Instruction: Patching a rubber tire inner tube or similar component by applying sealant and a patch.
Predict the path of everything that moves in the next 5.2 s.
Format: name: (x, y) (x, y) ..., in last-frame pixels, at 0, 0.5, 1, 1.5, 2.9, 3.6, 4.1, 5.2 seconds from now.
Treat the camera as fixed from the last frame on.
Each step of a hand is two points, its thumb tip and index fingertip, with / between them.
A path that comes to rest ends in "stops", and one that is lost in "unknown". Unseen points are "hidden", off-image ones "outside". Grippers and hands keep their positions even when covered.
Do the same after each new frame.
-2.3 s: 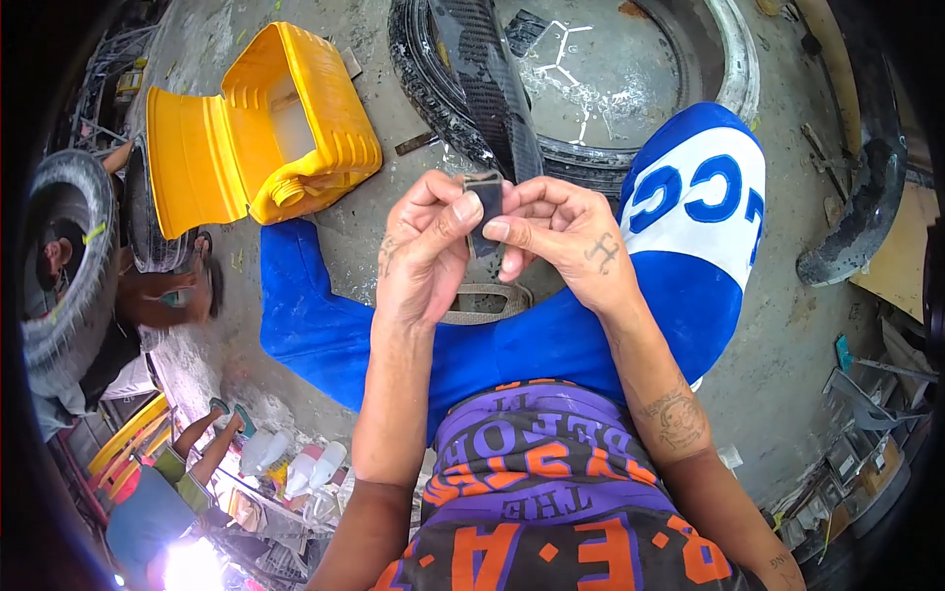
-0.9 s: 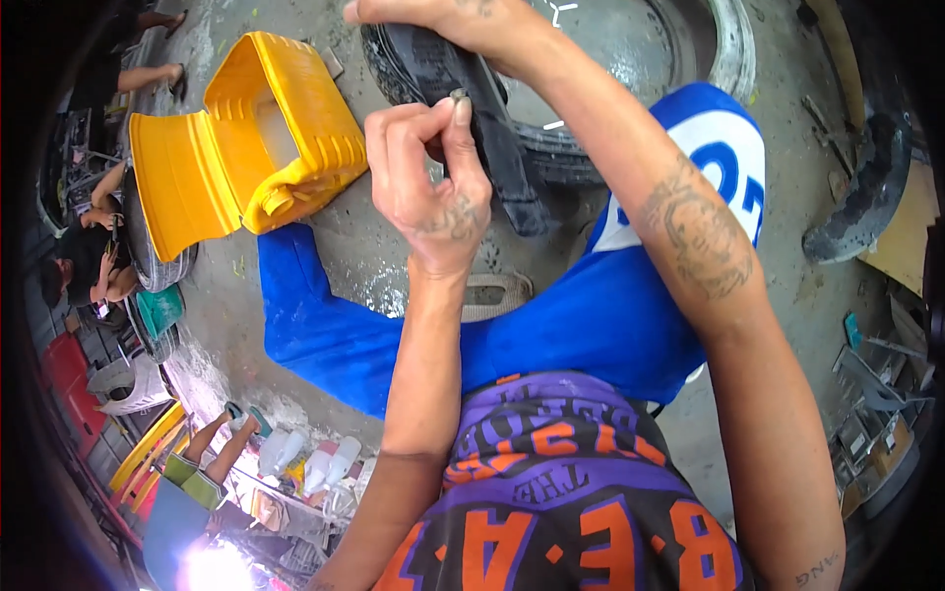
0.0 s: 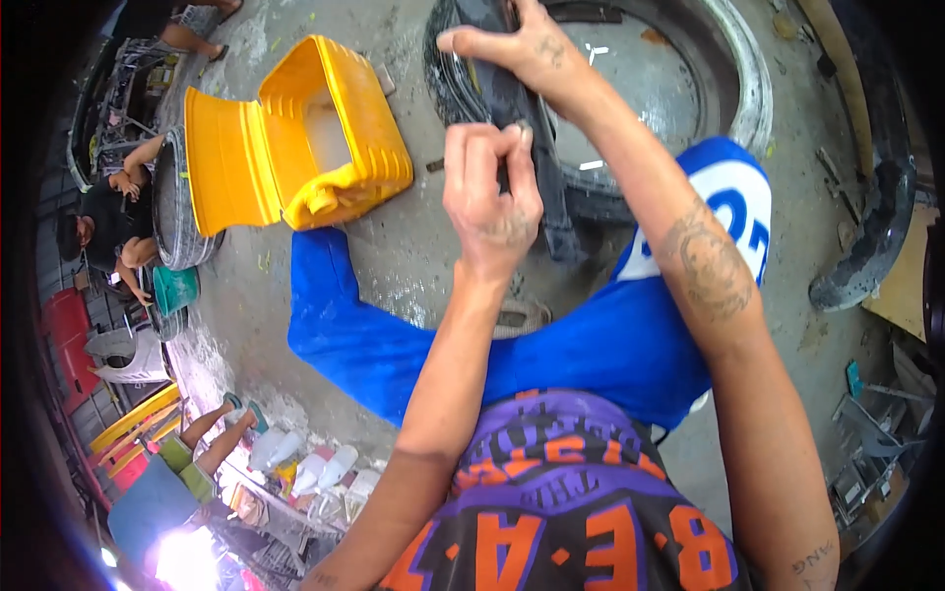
small dark sandpaper piece: (521, 127) (514, 113) (515, 127) (511, 152) (515, 127) (448, 157) (435, 137) (481, 107)
long black carbon-fiber bumper lip: (495, 62) (497, 61) (497, 59) (486, 21) (495, 37) (498, 32) outside outside
left hand: (520, 149)/(515, 153) (521, 136)/(514, 144) (522, 140)/(516, 147) (518, 152)/(512, 159) (520, 144)/(512, 152) (448, 156)/(439, 157) (412, 91)/(419, 85) (445, 101)/(464, 102)
right hand: (443, 48)/outside (448, 40)/outside (446, 68)/outside (449, 56)/outside (450, 49)/outside (456, 51)/outside (456, 130)/(424, 99) (502, 99)/(489, 76)

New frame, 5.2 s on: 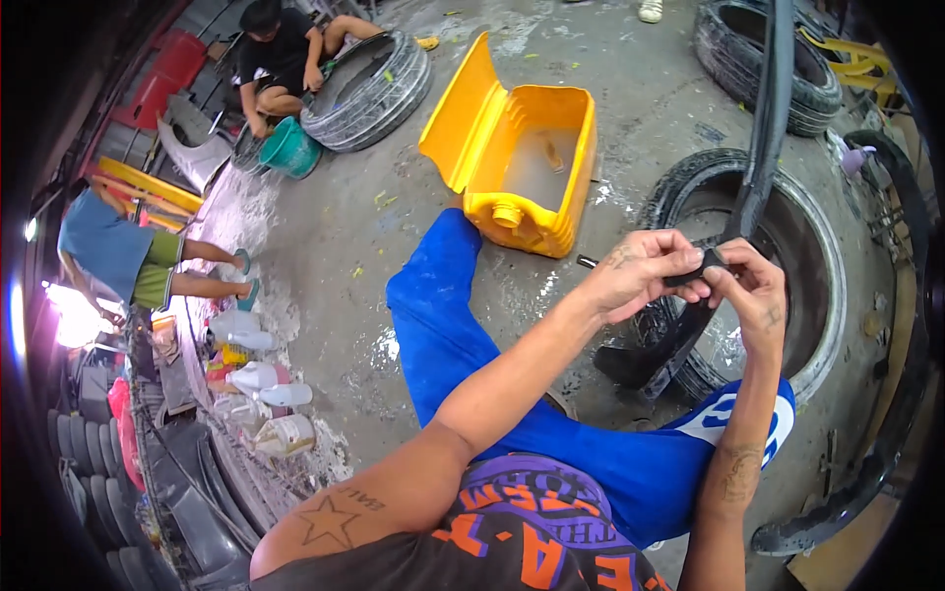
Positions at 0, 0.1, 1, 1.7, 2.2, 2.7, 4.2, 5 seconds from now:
small dark sandpaper piece: (700, 266) (708, 261) (695, 298) (687, 266) (694, 289) (681, 307) (581, 157) hidden
long black carbon-fiber bumper lip: (760, 170) (760, 170) (731, 224) (711, 249) (707, 264) (724, 227) (732, 233) (745, 213)
left hand: (692, 249)/(696, 256) (689, 256)/(693, 262) (687, 307)/(688, 306) (684, 284)/(681, 278) (689, 291)/(693, 293) (678, 302)/(686, 302) (590, 163)/(585, 164) (589, 142)/(583, 142)
right hand: (711, 270)/(713, 251) (708, 276)/(709, 251) (692, 210)/(762, 182) (694, 210)/(761, 177) (696, 208)/(765, 176) (690, 212)/(758, 179) (700, 217)/(762, 185) (739, 249)/(783, 216)

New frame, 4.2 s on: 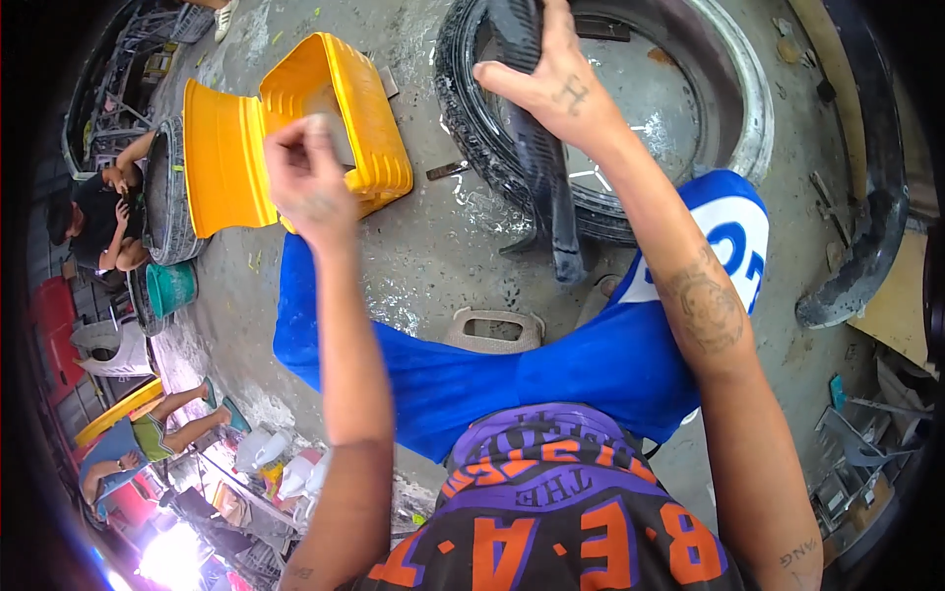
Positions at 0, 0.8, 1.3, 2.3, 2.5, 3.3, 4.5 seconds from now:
small dark sandpaper piece: (316, 121) hidden hidden (464, 18) hidden hidden hidden
long black carbon-fiber bumper lip: (520, 59) (578, 16) outside outside outside outside outside
left hand: (328, 118)/(327, 123) (344, 83)/(343, 86) (552, 159)/(555, 145) (474, 28)/(473, 34) (542, 120)/(534, 114) outside (541, 82)/(543, 67)
right hand: (477, 69)/outside (554, 68)/outside (533, 52)/outside (554, 32)/outside (553, 40)/outside (535, 53)/outside (544, 63)/outside

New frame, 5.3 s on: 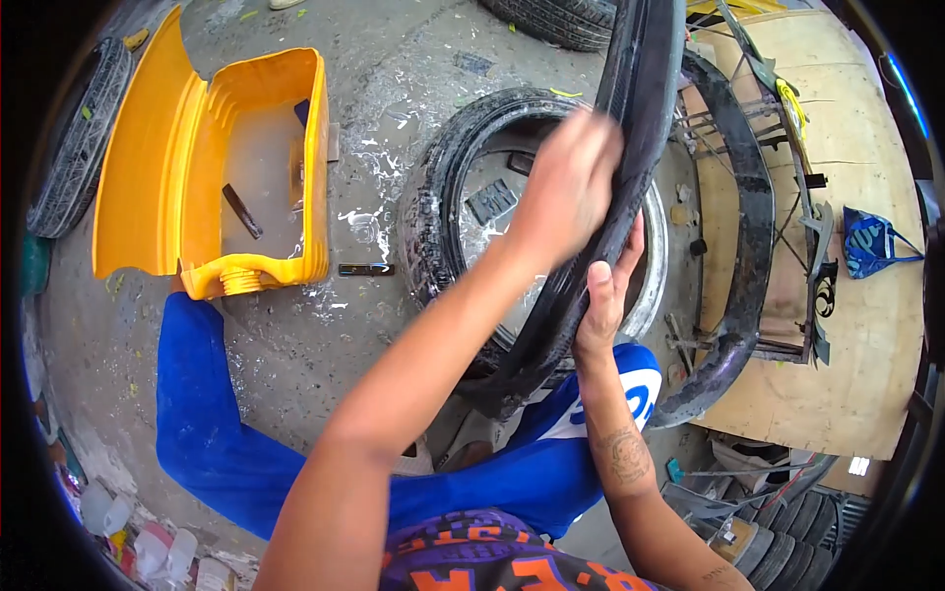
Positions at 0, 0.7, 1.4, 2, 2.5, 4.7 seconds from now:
small dark sandpaper piece: hidden (300, 99) (255, 150) (575, 134) (604, 51) hidden
long black carbon-fiber bumper lip: (638, 126) (637, 115) (617, 109) (621, 97) (627, 95) (661, 151)
left hand: (610, 146)/(612, 136) (311, 115)/(304, 123) (269, 143)/(270, 140) (586, 147)/(574, 134) (615, 70)/(596, 76) (529, 330)/(524, 316)
right hand: (596, 265)/(629, 207) (606, 275)/(639, 214) (595, 271)/(631, 211) (644, 39)/(657, 46) (654, 49)/(668, 48) (682, 69)/(678, 50)

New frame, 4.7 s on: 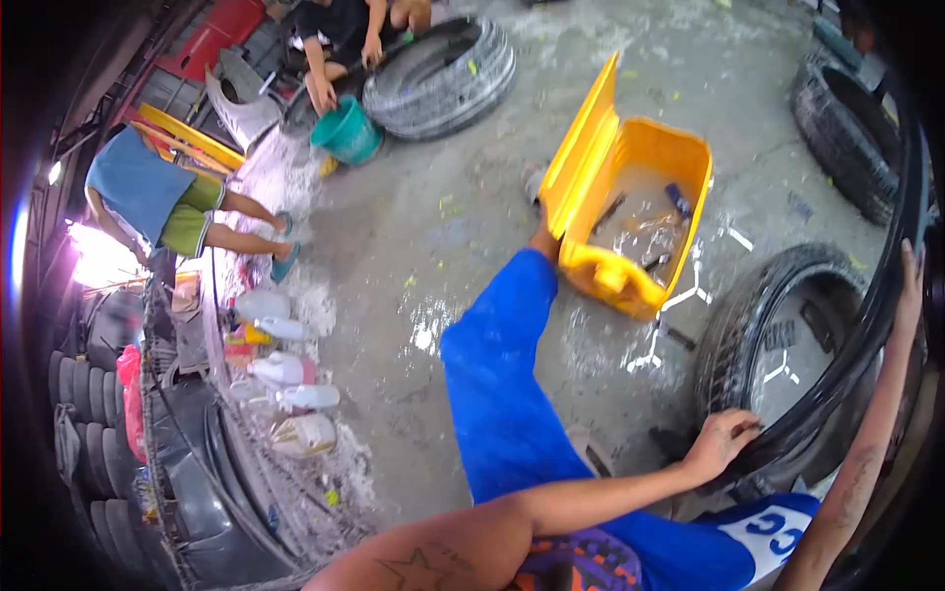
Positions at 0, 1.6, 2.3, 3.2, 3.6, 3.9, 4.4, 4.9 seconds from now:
small dark sandpaper piece: hidden (776, 372) hidden (712, 441) (719, 438) (707, 448) (676, 425) (661, 431)
long black carbon-fiber bumper lip: (879, 325) hidden hidden hidden hidden (835, 342) (827, 349) (827, 349)
left hand: (750, 429)/(752, 417) (769, 372)/(767, 373) unknown

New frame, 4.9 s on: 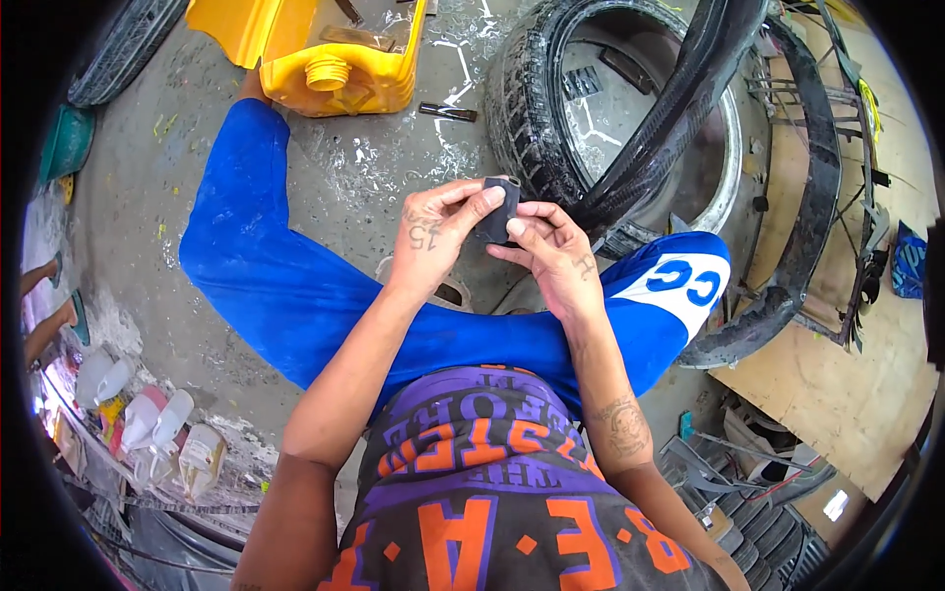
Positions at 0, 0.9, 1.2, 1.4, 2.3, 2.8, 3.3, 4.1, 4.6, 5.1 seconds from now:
small dark sandpaper piece: (498, 210) (555, 210) (584, 203) (562, 207) (531, 205) (546, 209) (542, 227) (541, 231) (566, 249) (595, 218)
long black carbon-fiber bumper lip: (701, 74) (696, 81) (692, 89) (689, 86) (696, 80) (686, 94) stops
left hand: (495, 191)/(501, 191) (559, 221)/(559, 202) (582, 217)/(579, 200) (574, 213)/(571, 198) (531, 202)/(520, 211) (541, 210)/(537, 219) (535, 201)/(537, 205) (534, 233)/(527, 227) (553, 266)/(538, 264) (587, 225)/(584, 214)
right hand: (517, 221)/(514, 206) (664, 105)/(712, 99) (667, 103)/(710, 95) (667, 101)/(705, 93) (681, 126)/(735, 123) (537, 247)/(542, 225) (555, 238)/(554, 229) (558, 239)/(549, 230) (613, 251)/(606, 223) (673, 143)/(650, 118)

